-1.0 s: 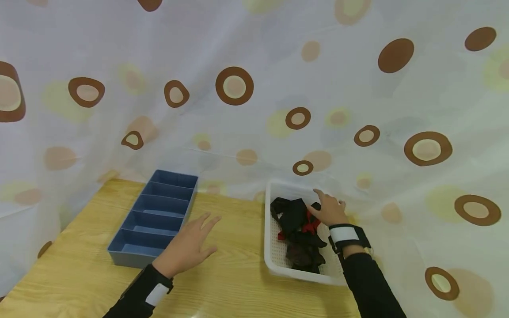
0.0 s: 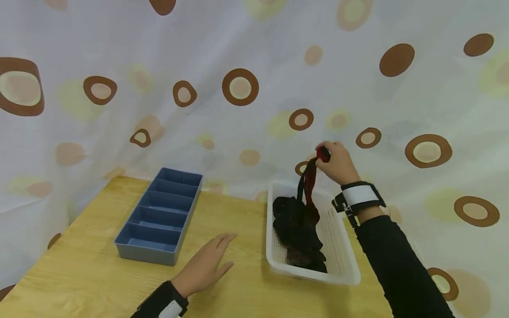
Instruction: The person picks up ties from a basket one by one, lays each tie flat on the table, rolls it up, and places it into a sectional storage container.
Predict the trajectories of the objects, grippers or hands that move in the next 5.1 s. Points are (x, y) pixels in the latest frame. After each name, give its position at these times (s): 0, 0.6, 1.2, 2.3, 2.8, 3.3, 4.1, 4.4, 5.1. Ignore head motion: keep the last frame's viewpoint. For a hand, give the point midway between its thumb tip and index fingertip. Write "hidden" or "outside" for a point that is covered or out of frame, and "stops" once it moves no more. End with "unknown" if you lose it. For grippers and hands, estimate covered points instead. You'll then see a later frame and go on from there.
red tie: (309, 184) (252, 186) (247, 270) (223, 295) (211, 291) (217, 292) (250, 300) (249, 301) (255, 302)
left hand: (242, 245) (231, 203) (205, 263) (175, 277) (250, 303) (249, 317) outside stops
right hand: (320, 156) (296, 142) (328, 258) (245, 275) (273, 301) unknown

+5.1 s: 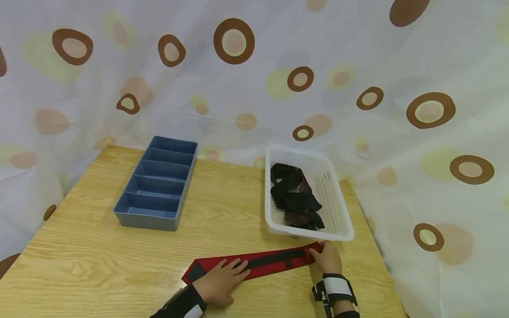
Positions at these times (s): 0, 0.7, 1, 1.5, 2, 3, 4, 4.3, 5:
red tie: (256, 264) (253, 265) (253, 266) (258, 269) (259, 269) (262, 269) (242, 264) (234, 261) (236, 258)
left hand: (250, 282) (250, 283) (251, 285) (255, 292) (253, 293) (259, 296) (249, 288) (242, 279) (240, 279)
right hand: (317, 245) (303, 247) (305, 249) (300, 251) (298, 251) (286, 253) (250, 235) (243, 234) (245, 236)

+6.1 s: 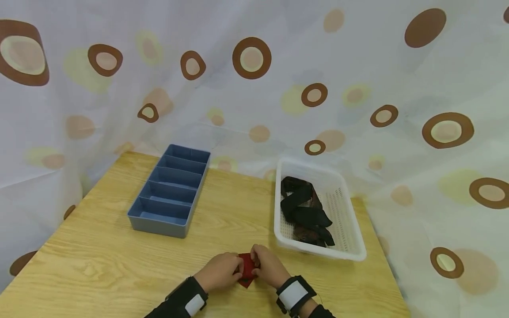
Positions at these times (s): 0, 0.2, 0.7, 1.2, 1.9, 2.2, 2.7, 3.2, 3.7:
red tie: (247, 267) (248, 266) (233, 258) (200, 227) (178, 194) (177, 197) (182, 198) stops
black tie: (301, 208) (301, 208) (301, 208) (301, 208) (301, 208) (301, 208) (301, 208) (301, 208) (295, 199)
left hand: (247, 270) (245, 268) (238, 254) (207, 221) (185, 196) (191, 207) (194, 208) (217, 219) (234, 246)
right hand: (257, 262) (253, 258) (240, 255) (214, 215) (194, 186) (193, 196) (209, 179) (316, 196) (296, 192)

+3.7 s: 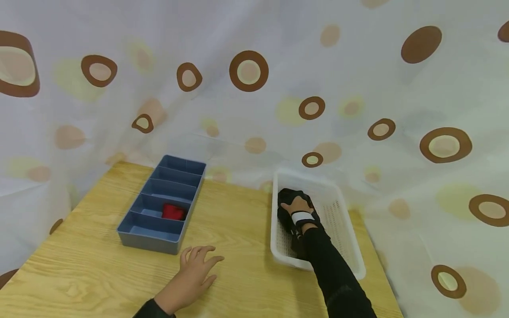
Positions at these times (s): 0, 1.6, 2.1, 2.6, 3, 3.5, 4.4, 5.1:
black tie: (291, 210) (251, 262) (254, 283) (250, 281) (240, 279) (227, 275) (253, 280) (265, 283)
left hand: (227, 263) (201, 223) (195, 250) (183, 255) (178, 252) (193, 255) (197, 257) (223, 261)
right hand: (293, 202) (318, 276) unknown

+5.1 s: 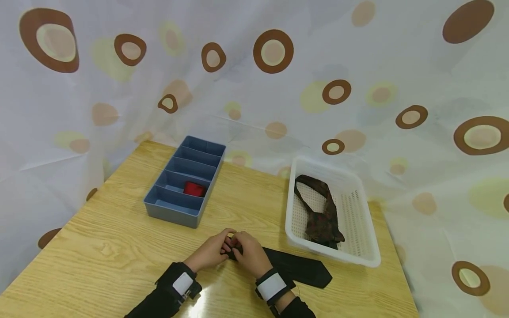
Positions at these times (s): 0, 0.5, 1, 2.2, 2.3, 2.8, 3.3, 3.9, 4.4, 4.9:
black tie: (278, 263) (277, 262) (283, 262) (275, 259) (275, 259) (284, 263) (264, 256) stops
left hand: (239, 240) (230, 235) (245, 235) (253, 235) (256, 237) (267, 243) (256, 238) (269, 245) (260, 241) (270, 242)
right hand: (238, 242) (241, 244) (251, 243) (259, 248) (261, 249) (267, 251) (267, 252) (271, 252) (272, 257) (278, 250)

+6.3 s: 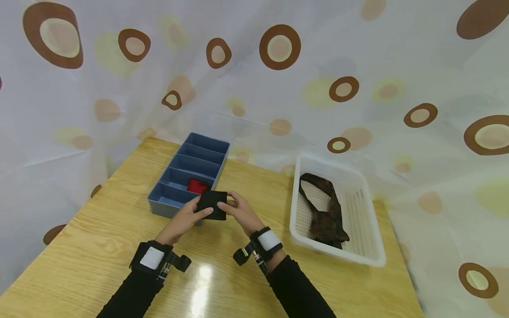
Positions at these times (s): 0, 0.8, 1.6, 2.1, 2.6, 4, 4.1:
black tie: (212, 205) (207, 165) (204, 172) (204, 173) (209, 172) stops
brown patterned tie: (327, 220) (327, 220) (327, 220) (327, 220) (329, 220) (270, 192) (274, 190)
left hand: (220, 200) (201, 169) (215, 179) (216, 179) (236, 212) (261, 205) (262, 208)
right hand: (227, 195) (222, 160) (216, 166) unknown

